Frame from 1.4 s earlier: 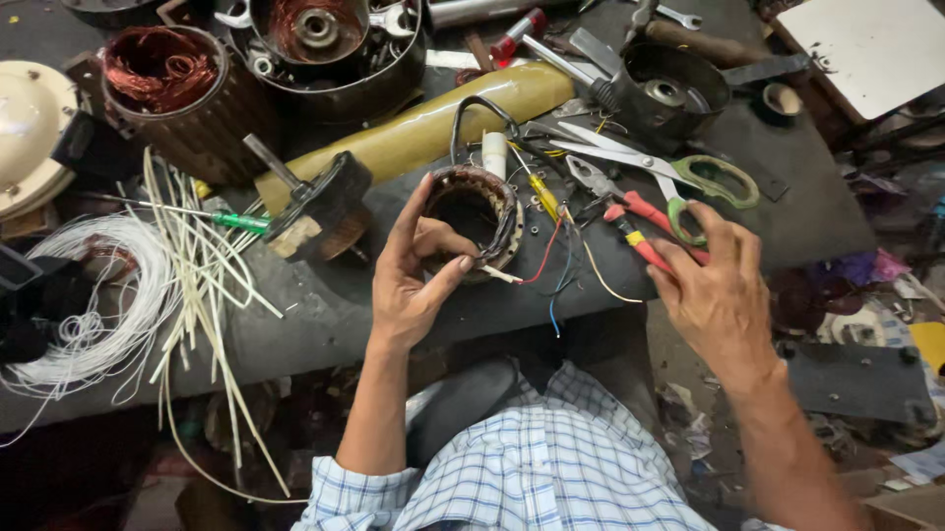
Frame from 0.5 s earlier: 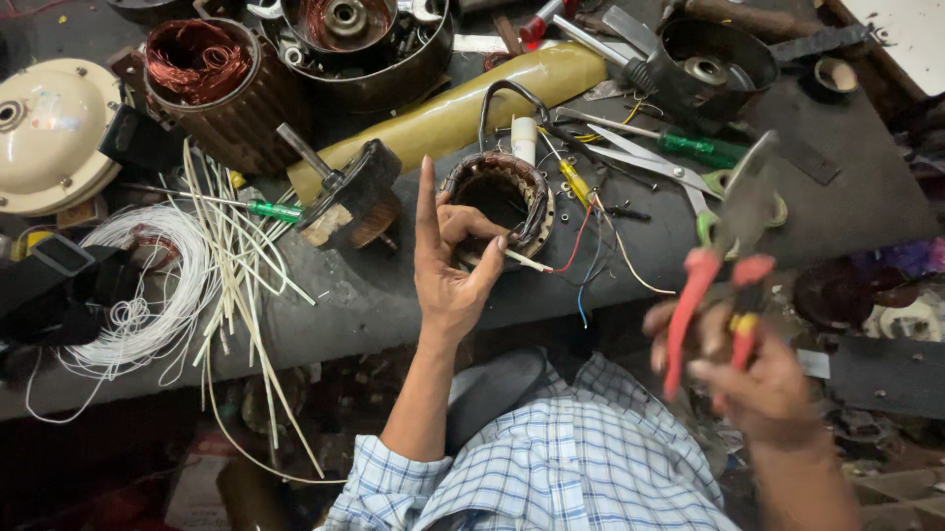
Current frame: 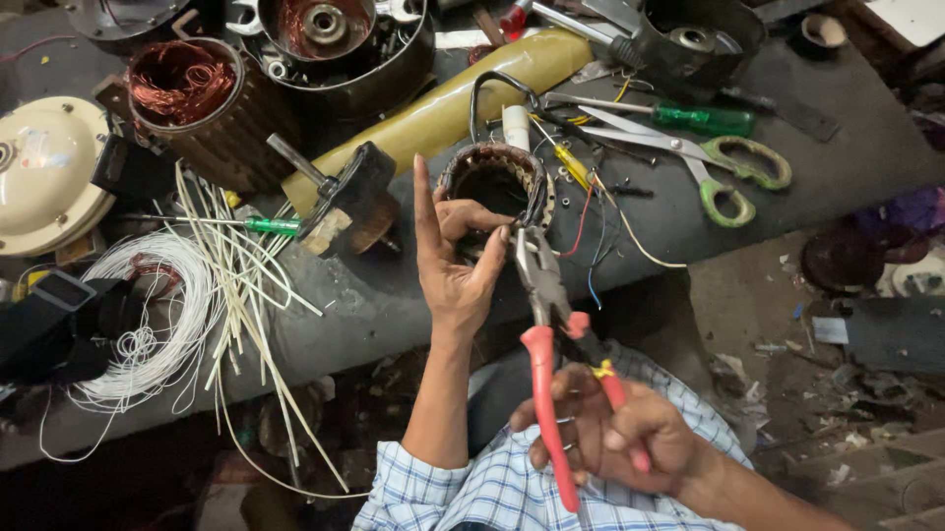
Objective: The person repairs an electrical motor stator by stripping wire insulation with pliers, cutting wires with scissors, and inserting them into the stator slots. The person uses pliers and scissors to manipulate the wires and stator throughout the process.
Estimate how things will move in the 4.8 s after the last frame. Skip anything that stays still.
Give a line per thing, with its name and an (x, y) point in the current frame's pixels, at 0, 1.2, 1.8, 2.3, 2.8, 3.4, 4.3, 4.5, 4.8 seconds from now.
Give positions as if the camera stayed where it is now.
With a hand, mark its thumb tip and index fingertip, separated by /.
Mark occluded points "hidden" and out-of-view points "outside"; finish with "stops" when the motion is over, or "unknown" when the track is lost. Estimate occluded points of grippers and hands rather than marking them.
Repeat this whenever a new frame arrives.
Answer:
red-handled pliers: (557, 327) (540, 322) (547, 323) (545, 325) (546, 324) (548, 324) (602, 310) (615, 296) (602, 275)
right hand: (624, 442)/(558, 391) (578, 432)/(556, 397) (585, 439)/(570, 404) (590, 431)/(565, 402) (596, 424)/(565, 403) (605, 426)/(570, 407) (645, 391)/(607, 330) (650, 354)/(624, 299) (640, 330)/(623, 281)

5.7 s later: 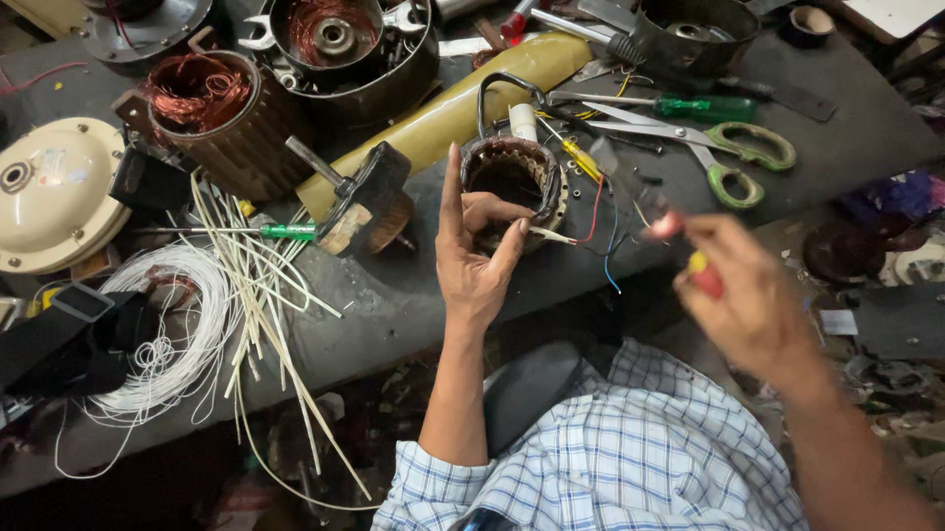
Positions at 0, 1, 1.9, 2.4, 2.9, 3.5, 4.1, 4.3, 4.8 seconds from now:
red-handled pliers: (661, 221) (643, 119) stops
ring-shaped motor stator with lead wires: (511, 192) (504, 179) (499, 179) stops
left hand: (524, 225)/(448, 152) (524, 220)/(448, 139) (523, 219)/(442, 152) (525, 220)/(442, 143) (524, 218)/(443, 141) (525, 220)/(440, 140) stops
right hand: (683, 282)/(668, 229) (542, 227)/(497, 201) (526, 218)/(530, 181) (531, 226)/(527, 196) (534, 228)/(518, 201) (552, 231)/(524, 214) (545, 220)/(537, 209) (539, 221)/(535, 204) (534, 222)/(523, 206)

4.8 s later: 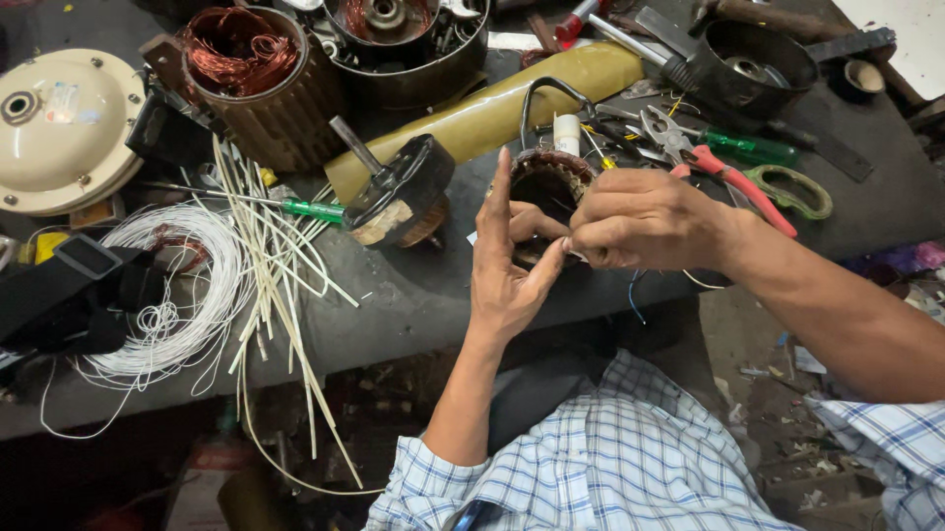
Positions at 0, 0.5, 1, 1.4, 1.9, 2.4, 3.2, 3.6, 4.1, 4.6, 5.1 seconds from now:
right hand: (577, 251)/(578, 238) (577, 249)/(580, 234) (579, 256)/(580, 231) (585, 253)/(582, 231) (582, 251)/(578, 230) (588, 254)/(578, 235) (581, 246)/(576, 200) (586, 251)/(581, 216) (581, 256)/(582, 231) (583, 247)/(572, 232) (584, 249)/(575, 237)

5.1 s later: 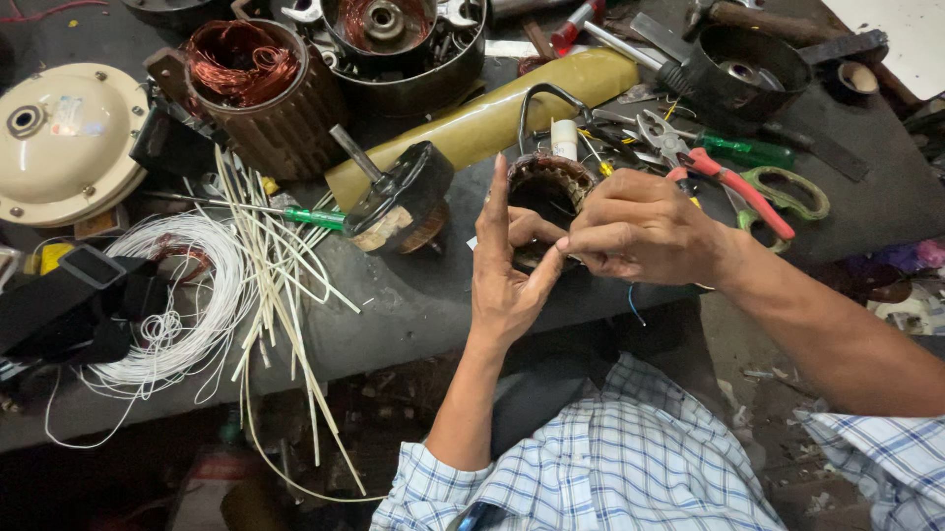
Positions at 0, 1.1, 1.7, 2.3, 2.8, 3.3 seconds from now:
right hand: (578, 251)/(567, 240) (603, 251)/(597, 221) (582, 244)/(590, 230) (584, 243)/(584, 230) (593, 253)/(597, 233) (577, 240)/(591, 234)

